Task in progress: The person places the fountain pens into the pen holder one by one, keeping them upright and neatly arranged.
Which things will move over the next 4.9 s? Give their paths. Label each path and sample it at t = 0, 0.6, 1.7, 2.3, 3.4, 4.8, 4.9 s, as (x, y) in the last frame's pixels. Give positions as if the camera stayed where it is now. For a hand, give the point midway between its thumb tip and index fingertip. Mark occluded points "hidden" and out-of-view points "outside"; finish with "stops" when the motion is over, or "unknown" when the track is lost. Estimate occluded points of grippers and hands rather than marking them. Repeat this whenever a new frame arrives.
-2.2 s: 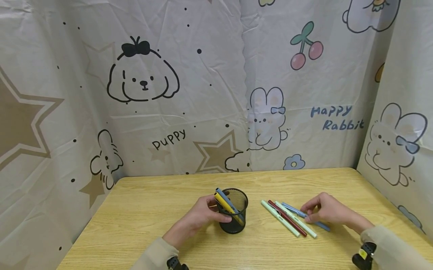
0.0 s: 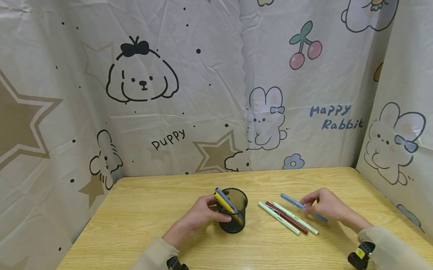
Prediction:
blue fountain pen: (303, 208) (299, 204) (287, 199) (277, 196) (258, 189) (236, 184) (236, 184)
right hand: (298, 206) (293, 203) (283, 198) (273, 194) (256, 188) (234, 184) (234, 184)

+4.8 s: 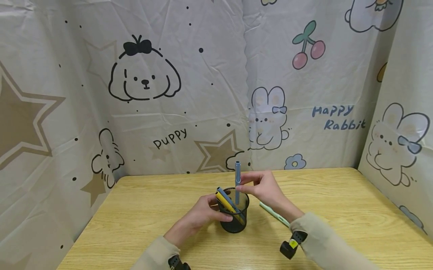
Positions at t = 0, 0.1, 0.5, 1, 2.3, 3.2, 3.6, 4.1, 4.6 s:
blue fountain pen: (238, 184) (238, 184) (237, 188) (232, 201) stops
right hand: (236, 184) (235, 184) (235, 186) (234, 187) (287, 195) (293, 211) stops

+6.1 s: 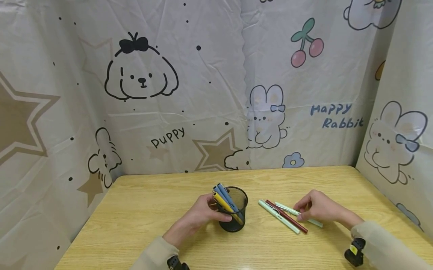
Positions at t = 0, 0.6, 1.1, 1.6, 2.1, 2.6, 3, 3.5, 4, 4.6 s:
mint green fountain pen: (299, 214) (301, 212) (300, 209) (297, 206) (294, 203) (291, 200) (288, 199) (284, 197) (281, 194) (270, 190)
right hand: (291, 214) (295, 212) (295, 209) (292, 204) (289, 201) (286, 198) (282, 197) (279, 195) (276, 192) (266, 188)

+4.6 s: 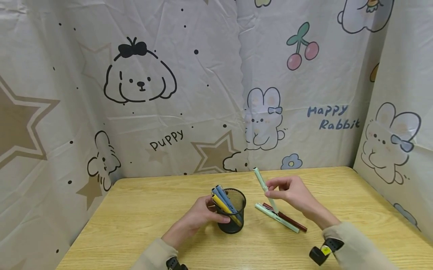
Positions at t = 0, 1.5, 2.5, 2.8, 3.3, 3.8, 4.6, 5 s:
mint green fountain pen: (267, 191) (244, 178) (236, 180) (236, 184) (237, 189) (236, 191) (230, 206) (230, 206)
right hand: (263, 189) (242, 177) (235, 181) (234, 183) (234, 187) (233, 188) (240, 187) (259, 188)

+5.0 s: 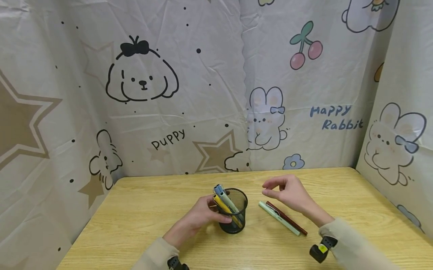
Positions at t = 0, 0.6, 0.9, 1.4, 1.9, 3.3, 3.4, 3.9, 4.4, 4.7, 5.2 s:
right hand: (261, 188) (276, 194) (280, 198) (284, 205) (282, 212) (283, 214) (282, 214) (285, 214) stops

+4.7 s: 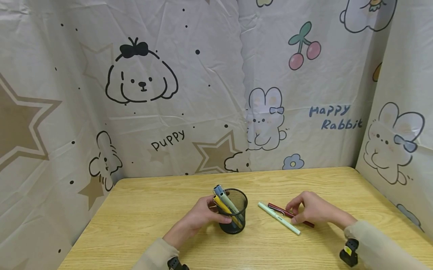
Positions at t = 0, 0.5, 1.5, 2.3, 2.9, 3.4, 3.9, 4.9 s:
dark red fountain pen: (291, 215) (291, 215) (291, 215) (293, 213) (292, 210) (289, 207) (286, 206) (275, 200)
right hand: (285, 215) (285, 215) (284, 216) (286, 213) (285, 210) (283, 208) (281, 204) (271, 197)

